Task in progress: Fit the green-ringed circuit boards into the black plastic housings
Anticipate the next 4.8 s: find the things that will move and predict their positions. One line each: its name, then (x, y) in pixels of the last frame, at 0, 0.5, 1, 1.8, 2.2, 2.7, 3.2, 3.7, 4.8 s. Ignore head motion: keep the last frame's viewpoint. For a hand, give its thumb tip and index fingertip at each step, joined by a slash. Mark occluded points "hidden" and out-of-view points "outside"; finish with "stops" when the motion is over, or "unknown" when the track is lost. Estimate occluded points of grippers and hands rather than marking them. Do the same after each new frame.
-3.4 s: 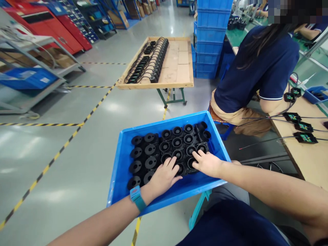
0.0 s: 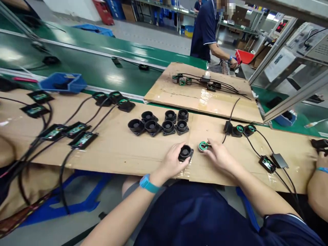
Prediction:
black plastic housing: (186, 153) (181, 146) (175, 144) (169, 145) (167, 147) (172, 150) (178, 150) (180, 149) (225, 131)
green-ringed circuit board with cable: (203, 146) (197, 141) (188, 144) (184, 138) (170, 144) (172, 148) (179, 149) (181, 148) (226, 130)
left hand: (186, 157)/(186, 143) (183, 151)/(181, 137) (180, 146)/(176, 136) (174, 146)/(167, 138) (170, 149)/(167, 140) (173, 152)/(172, 143) (156, 162)/(154, 141) (170, 166)/(165, 143) (225, 135)/(228, 126)
right hand: (206, 151)/(204, 144) (205, 140)/(205, 143) (190, 147)/(188, 142) (184, 142)/(182, 134) (169, 149)/(170, 139) (170, 156)/(170, 146) (174, 156)/(177, 149) (178, 156)/(180, 149) (247, 165)/(253, 155)

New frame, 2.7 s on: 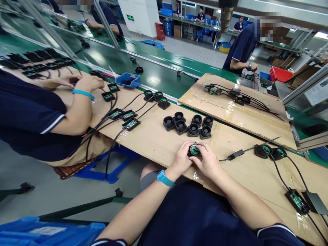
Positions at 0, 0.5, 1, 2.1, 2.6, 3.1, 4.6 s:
black plastic housing: (193, 151) (199, 153) (200, 153) (247, 147) (276, 157) (282, 153) (282, 153)
black plastic housing: (205, 132) (205, 132) (205, 132) (205, 132) (205, 132) (204, 130) (212, 137)
green-ringed circuit board with cable: (194, 150) (200, 152) (202, 152) (248, 146) (276, 156) (286, 152) (286, 152)
left hand: (194, 154)/(195, 145) (182, 157)/(181, 138) (192, 165)/(190, 143) (247, 151)/(252, 143) (274, 161)/(276, 151) (222, 135)/(223, 126) (215, 142)/(214, 129)
right hand: (191, 156)/(193, 147) (195, 157)/(198, 151) (198, 158)/(200, 152) (268, 191)/(278, 183) (289, 192)/(298, 191) (277, 156)/(283, 148) (223, 153)/(225, 145)

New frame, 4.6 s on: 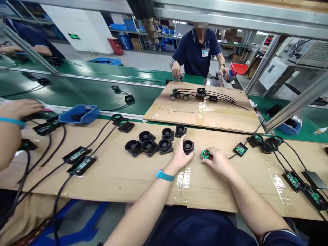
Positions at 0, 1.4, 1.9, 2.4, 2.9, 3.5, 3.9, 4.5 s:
black plastic housing: (188, 146) (197, 154) (204, 148) (199, 151) (198, 150) (242, 139) stops
black plastic housing: (180, 131) (180, 131) (180, 131) (180, 131) (180, 131) (180, 131) (181, 132) (195, 137)
green-ringed circuit board with cable: (206, 154) (196, 153) (207, 146) (199, 150) (199, 148) (244, 136) stops
left hand: (193, 150)/(187, 138) (204, 170)/(195, 141) (188, 155)/(182, 138) (199, 163)/(192, 142) (200, 153)/(197, 142) (215, 149)/(215, 135) (183, 135)/(183, 132) (197, 142)/(192, 135)
right hand: (203, 159)/(203, 150) (195, 158)/(194, 150) (200, 151)/(203, 144) (199, 156)/(200, 148) (232, 184)/(229, 169) (269, 178)/(271, 172) (217, 122)/(217, 116) (185, 101)/(188, 101)

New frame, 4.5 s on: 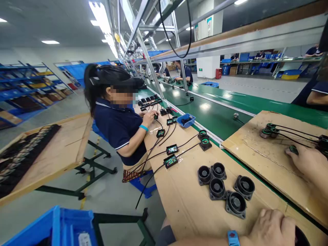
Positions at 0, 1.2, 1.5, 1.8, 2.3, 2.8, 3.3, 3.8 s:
black plastic housing: (297, 236) outside outside outside outside outside outside outside
green-ringed circuit board with cable: (293, 150) outside outside outside outside outside outside outside
left hand: outside/(293, 227) outside outside outside outside outside outside outside
right hand: (288, 151)/(292, 151) outside outside outside outside outside outside outside

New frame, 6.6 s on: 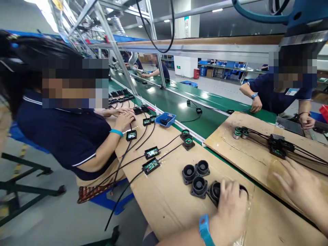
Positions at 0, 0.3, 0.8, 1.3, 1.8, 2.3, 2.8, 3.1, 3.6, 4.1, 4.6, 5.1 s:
black plastic housing: (240, 193) (258, 216) (260, 220) (254, 214) (249, 214) (256, 224) (260, 229) (262, 234) (265, 241) (260, 232) (264, 242) outside
green-ringed circuit board with cable: hidden (241, 132) (236, 136) (286, 235) outside outside outside outside outside outside outside outside
left hand: (241, 199)/(243, 197) (262, 214)/(259, 214) (266, 235)/(261, 212) (263, 230)/(261, 210) (261, 233)/(252, 208) (266, 242)/(265, 221) outside/(270, 226) outside/(275, 231) outside/(279, 238) outside/(272, 228) outside/(280, 240) outside/(282, 244)

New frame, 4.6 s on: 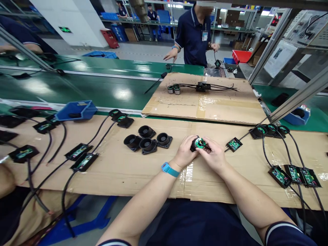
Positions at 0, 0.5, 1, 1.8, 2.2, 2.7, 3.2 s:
black plastic housing: (195, 145) (198, 145) (199, 141) (199, 144) (202, 140) (90, 170) (131, 127)
green-ringed circuit board with cable: (200, 143) (199, 144) (201, 140) (199, 142) (203, 140) (84, 169) (128, 126)
left hand: (199, 148)/(199, 137) (200, 149)/(200, 139) (195, 151)/(191, 132) (188, 139)/(186, 134) (207, 147)/(205, 141) (85, 175)/(105, 160) (127, 130)/(135, 124)
right hand: (199, 148)/(200, 138) (197, 148)/(200, 141) (199, 143)/(200, 135) (201, 143)/(200, 136) (224, 132)/(225, 132) (218, 132)/(218, 134) (216, 131)/(216, 131)

